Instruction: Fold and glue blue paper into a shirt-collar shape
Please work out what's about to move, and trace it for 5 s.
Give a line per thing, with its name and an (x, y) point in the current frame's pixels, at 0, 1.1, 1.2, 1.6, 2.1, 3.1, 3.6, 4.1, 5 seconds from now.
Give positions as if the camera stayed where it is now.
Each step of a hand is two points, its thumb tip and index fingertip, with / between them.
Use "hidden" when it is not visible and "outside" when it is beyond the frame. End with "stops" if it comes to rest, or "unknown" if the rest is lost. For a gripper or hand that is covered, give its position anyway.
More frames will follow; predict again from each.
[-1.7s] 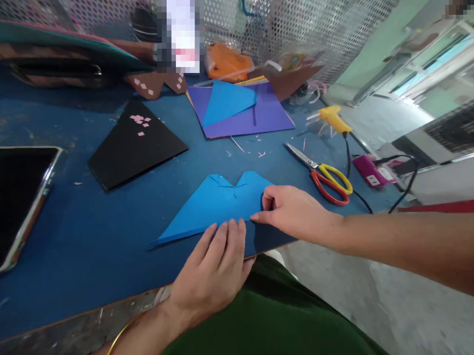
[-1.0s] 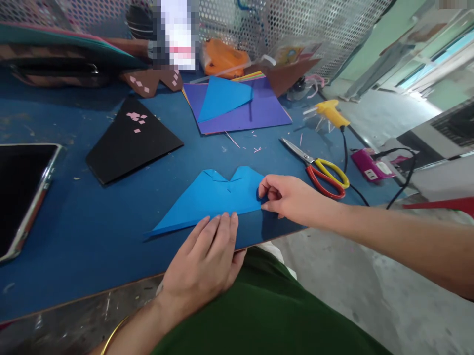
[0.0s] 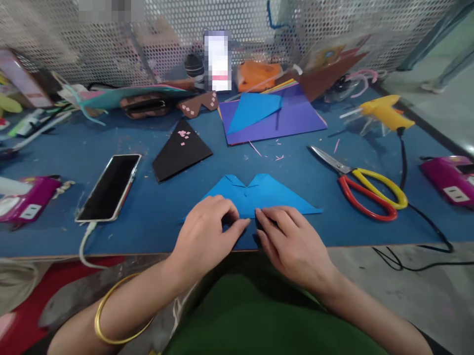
left hand: (243, 217)/(235, 225) (245, 214)/(229, 216) (244, 214)/(229, 215) (245, 228)/(252, 216) (259, 240)/(252, 229) (207, 238)/(208, 217) (181, 244)/(181, 223) (214, 253)/(219, 236) (189, 245)/(194, 222)

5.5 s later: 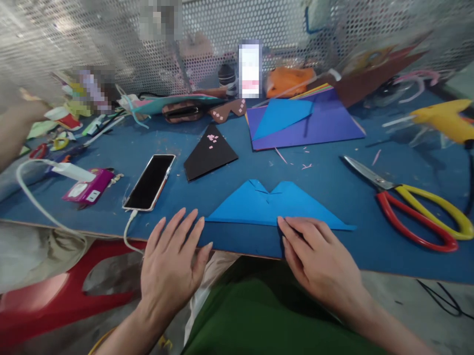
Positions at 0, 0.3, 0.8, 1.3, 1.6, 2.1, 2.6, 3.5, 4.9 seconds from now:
blue folded paper with notched top: (269, 206) (271, 203) (269, 202) (269, 199) (269, 199) (270, 199) (269, 198) (272, 193) (269, 186)
left hand: (207, 241)/(207, 219) (257, 231)/(264, 223) (258, 225)/(264, 220) (285, 224)/(289, 221) (285, 225)/(288, 220) (283, 226)/(287, 221) (283, 223)/(286, 220) (313, 221)/(312, 222) (309, 208)/(304, 219)
right hand: (284, 239)/(278, 219) (293, 235)/(281, 215) (334, 232)/(321, 226) (330, 228)/(315, 222) (320, 229)/(309, 222) (312, 226)/(303, 222) (334, 224)/(329, 219) (352, 229)/(352, 229) (339, 216)/(337, 224)

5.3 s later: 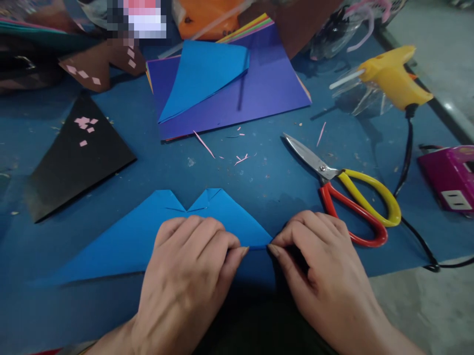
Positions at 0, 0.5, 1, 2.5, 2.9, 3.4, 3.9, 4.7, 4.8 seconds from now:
blue folded paper with notched top: (183, 215) (163, 214) (157, 225) (194, 222) (199, 222) (203, 224) (184, 235) (188, 230) (189, 230)
left hand: (240, 240)/(235, 252) (243, 242)/(232, 253) (245, 240)/(233, 253) (217, 246)/(211, 262) (219, 244)/(207, 260) (221, 242)/(209, 258) (186, 260)/(187, 261) (195, 246)/(180, 264) (194, 246)/(178, 264)
right hand: (276, 239)/(279, 254) (278, 237)/(279, 247) (270, 292)/(254, 249) (248, 294)/(239, 253) (247, 293)/(241, 251) (226, 305)/(223, 255) (225, 307)/(225, 258) (229, 300)/(225, 256) (227, 301)/(224, 257)

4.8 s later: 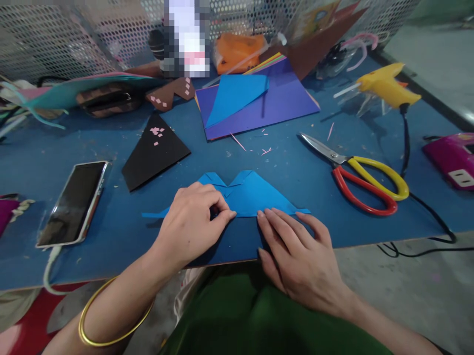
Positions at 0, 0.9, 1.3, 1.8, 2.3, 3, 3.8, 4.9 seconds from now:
left hand: (233, 209)/(222, 220) (231, 210)/(223, 220) (219, 211)/(216, 219) (220, 211)/(211, 220) (220, 212)/(209, 221) (206, 212)/(201, 221) (207, 211)/(192, 220) (193, 212)/(186, 223)
right hand: (260, 247)/(256, 216) (232, 249)/(235, 215) (233, 250)/(236, 215) (235, 249)/(235, 215) (230, 248)/(233, 215) (215, 253)/(221, 216) (216, 253)/(220, 217) (201, 254)/(207, 219)

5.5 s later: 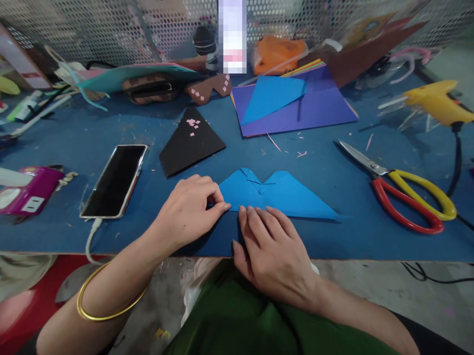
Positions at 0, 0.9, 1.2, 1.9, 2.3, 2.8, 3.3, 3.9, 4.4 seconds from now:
left hand: (228, 203)/(217, 210) (219, 205)/(215, 208) (218, 202)/(211, 210) (214, 202)/(205, 208) (211, 203)/(203, 210) (211, 202)/(205, 210) (203, 201)/(196, 210) (200, 202)/(191, 208) (195, 202)/(190, 205)
right hand: (236, 242)/(239, 209) (219, 242)/(227, 208) (221, 243)/(227, 209) (221, 242)/(228, 208) (222, 240)/(228, 208) (207, 240)/(209, 211) (209, 242)/(211, 208) (210, 242)/(212, 209) (203, 240)/(203, 208)

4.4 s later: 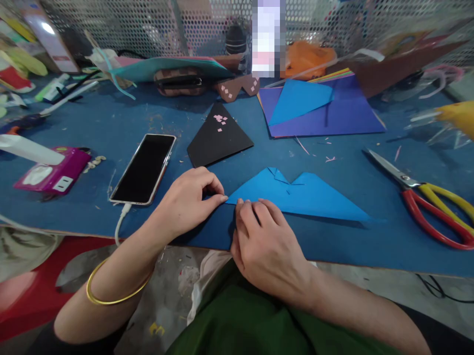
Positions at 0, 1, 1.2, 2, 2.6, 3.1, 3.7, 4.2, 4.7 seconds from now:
left hand: (225, 195)/(219, 197) (201, 218)/(217, 191) (196, 216)/(211, 187) (246, 232)/(248, 197) (253, 236)/(248, 195) (319, 258)/(301, 210) (326, 255)/(322, 214) (290, 238)/(275, 204) (241, 228)/(234, 196)
right hand: (233, 232)/(234, 201) (238, 234)/(234, 202) (252, 235)/(246, 203) (301, 236)/(292, 205) (371, 245)/(359, 217) (362, 246)/(357, 217) (332, 245)/(322, 217) (336, 241)/(323, 217) (336, 240)/(323, 216)

